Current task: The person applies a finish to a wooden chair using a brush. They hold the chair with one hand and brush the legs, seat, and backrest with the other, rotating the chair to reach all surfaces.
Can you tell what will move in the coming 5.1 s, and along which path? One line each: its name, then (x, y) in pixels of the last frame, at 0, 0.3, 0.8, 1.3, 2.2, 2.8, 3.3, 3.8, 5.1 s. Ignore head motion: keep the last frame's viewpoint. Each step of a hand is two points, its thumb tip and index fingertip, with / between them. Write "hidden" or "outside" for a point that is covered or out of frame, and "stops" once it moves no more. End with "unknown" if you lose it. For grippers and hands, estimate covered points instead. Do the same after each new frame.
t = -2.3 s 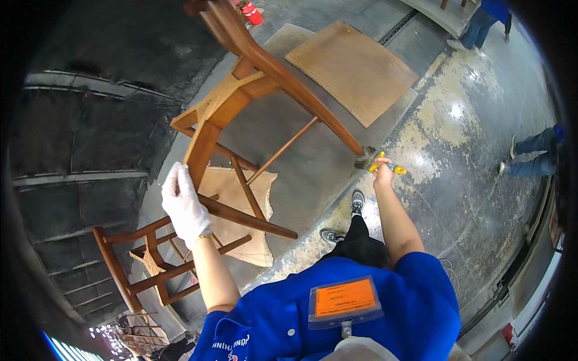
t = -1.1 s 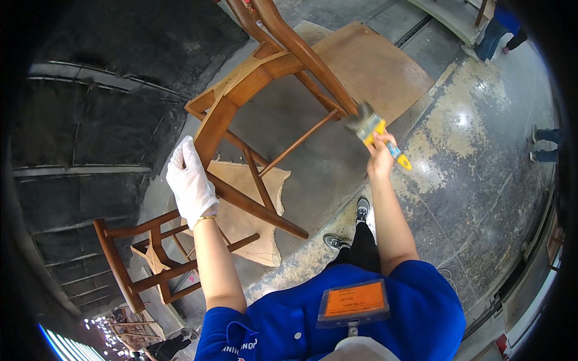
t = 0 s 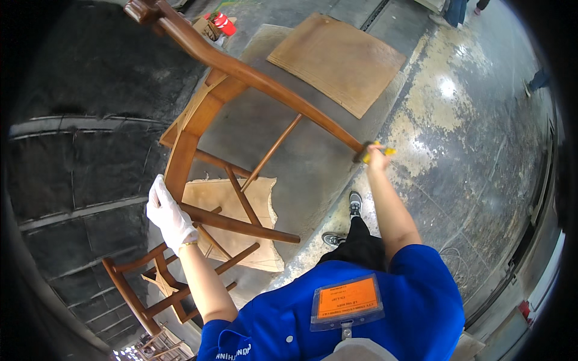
yellow-handled paintbrush: (372, 153) (282, 87) (182, 154) (297, 233) (363, 211) (403, 228) (401, 227) (407, 238) (363, 44)
brown wooden chair frame: (217, 108) (208, 109) (203, 116) (196, 116) (218, 119) (266, 129) (247, 107) (248, 86) (220, 111)
left hand: (160, 182)/(161, 176) (155, 169)/(157, 167) (127, 180)/(152, 164) (150, 141)/(154, 132) (191, 180)/(185, 163) (273, 203)/(279, 191) (274, 134)/(275, 135) (297, 78)/(290, 81) (192, 175)/(178, 167)
right hand: (367, 143)/(371, 143) (275, 97)/(278, 101) (186, 164)/(189, 167) (309, 236)/(303, 240) (364, 219)/(356, 218) (400, 233)/(398, 232) (398, 229)/(398, 230) (404, 238)/(403, 239) (376, 48)/(382, 43)

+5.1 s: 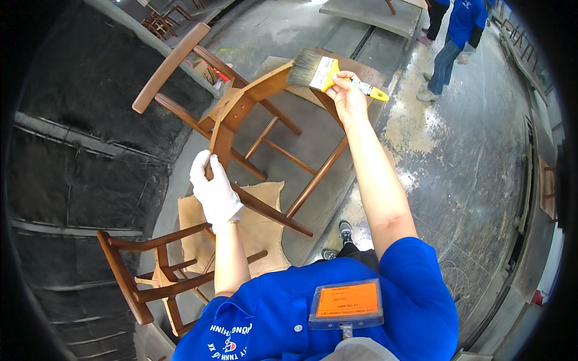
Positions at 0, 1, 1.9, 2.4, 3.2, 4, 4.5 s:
yellow-handled paintbrush: (330, 77) (323, 126) (369, 129) (377, 132) (368, 120) (232, 88) (245, 164)
brown wooden chair frame: (239, 117) (230, 111) (233, 105) (239, 94) (238, 99) (229, 96) (226, 97)
left hand: (214, 160)/(203, 154) (180, 116)/(179, 115) (184, 112)/(183, 111) (187, 124)/(185, 121) (188, 129)/(184, 126) (180, 126)/(191, 126) (173, 110)/(194, 112)
right hand: (337, 78)/(342, 74) (322, 133)/(320, 128) (366, 129)/(370, 129) (378, 126)/(380, 121) (371, 120)/(375, 117) (240, 98)/(235, 98) (251, 167)/(253, 165)

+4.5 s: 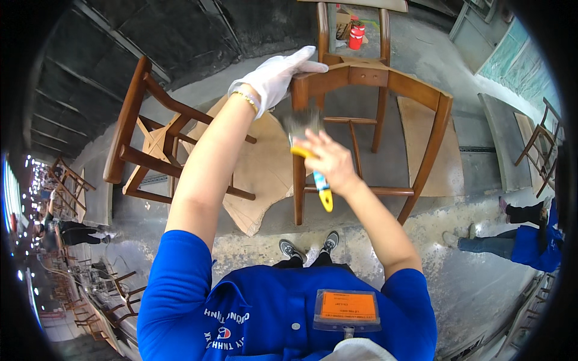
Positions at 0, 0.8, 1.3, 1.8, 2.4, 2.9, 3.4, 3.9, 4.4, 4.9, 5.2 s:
yellow-handled paintbrush: (309, 155) (300, 228) (322, 219) (363, 244) (384, 288) (483, 178) (320, 38) (409, 56) (385, 79) (337, 63) (330, 90)
brown wooden chair frame: (357, 90) (359, 94) (365, 107) (379, 116) (391, 142) (387, 123) (376, 115) stops
left hand: (309, 52)/(322, 71) (324, 50)/(327, 45) (327, 56)/(331, 50) (327, 149)/(336, 147) (355, 178)/(357, 178) (368, 175)/(363, 167) (341, 172)/(339, 167) (254, 261)/(249, 260) (269, 280)/(263, 278) (272, 276)/(268, 274) (287, 311)/(284, 313)
right hand: (310, 163)/(313, 164) (298, 240)/(296, 237) (325, 215)/(330, 217) (365, 242)/(371, 242) (385, 286)/(391, 286) (475, 180)/(477, 182) (324, 52)/(319, 53) (408, 67)/(410, 69) (390, 87)/(391, 87) (341, 73)/(341, 72) (342, 95)/(338, 96)

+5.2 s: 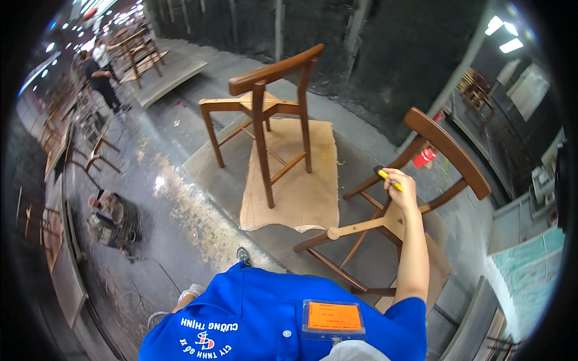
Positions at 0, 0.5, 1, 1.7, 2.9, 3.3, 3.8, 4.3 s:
yellow-handled paintbrush: (387, 177) (306, 231) (286, 226) (255, 274) (275, 251) (301, 235) (322, 69) (313, 63)
brown wooden chair frame: (260, 104) (260, 104) (263, 107) (262, 122) (279, 115) (278, 115) (265, 108) (271, 115)
left hand: (207, 291)/(202, 291) (226, 215)/(223, 212) (246, 101)/(243, 98) (256, 111)/(260, 119) (270, 118)/(276, 122) (271, 118)/(278, 122) (237, 123)/(240, 111) (228, 136)/(235, 123)
right hand: (390, 186)/(387, 184) (300, 235)/(306, 233) (280, 228)/(283, 225) (253, 275)/(254, 272) (271, 250)/(272, 250) (301, 233)/(305, 234) (318, 67)/(318, 66) (308, 65)/(305, 64)

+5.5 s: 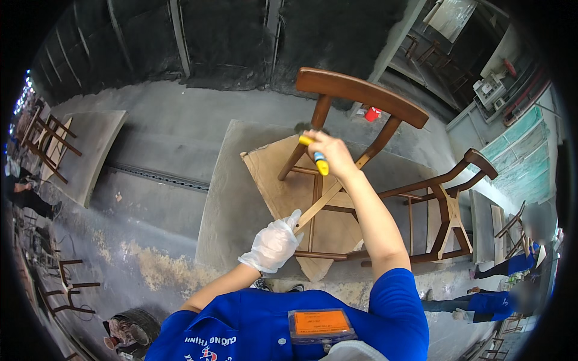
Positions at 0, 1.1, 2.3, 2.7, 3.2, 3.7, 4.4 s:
yellow-handled paintbrush: (311, 147) (414, 132) (401, 199) (353, 286) (394, 205) (408, 194) (380, 251)
brown wooden chair frame: (336, 176) (342, 183) (343, 164) (342, 158) (332, 153) (339, 162) (329, 155)
left hand: (302, 236)/(296, 213) (302, 236)/(296, 210) (294, 163)/(284, 158) (294, 133)/(288, 128) (289, 118)/(283, 115) (295, 134)/(288, 133) (287, 110)/(279, 107)
right hand: (316, 156)/(317, 156) (405, 133)/(407, 135) (405, 207)/(409, 209) (355, 279)/(359, 280) (393, 213)/(398, 216) (406, 194)/(412, 198) (369, 249)/(370, 252)

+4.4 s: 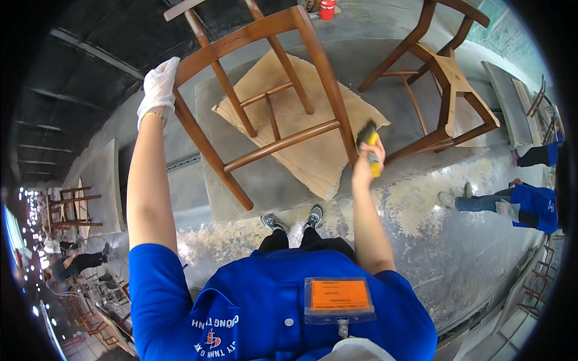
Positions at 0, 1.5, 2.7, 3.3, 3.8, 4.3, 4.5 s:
yellow-handled paintbrush: (371, 145) (243, 182) (287, 197) (342, 259) (367, 257) (366, 238) (363, 236)
brown wooden chair frame: (253, 68) (239, 65) (256, 68) (270, 75) (274, 87) (281, 79) (297, 71)
left hand: (177, 60)/(175, 61) (195, 53)/(200, 47) (207, 56)/(208, 47) (256, 113)/(258, 114) (262, 126)/(263, 127) (309, 100)/(304, 95) (290, 126)/(285, 122)
right hand: (357, 148)/(359, 150) (246, 195)/(245, 194) (285, 194)/(291, 194) (349, 256)/(351, 256) (371, 254)/(371, 255) (371, 235)/(372, 234) (367, 233)/(368, 233)

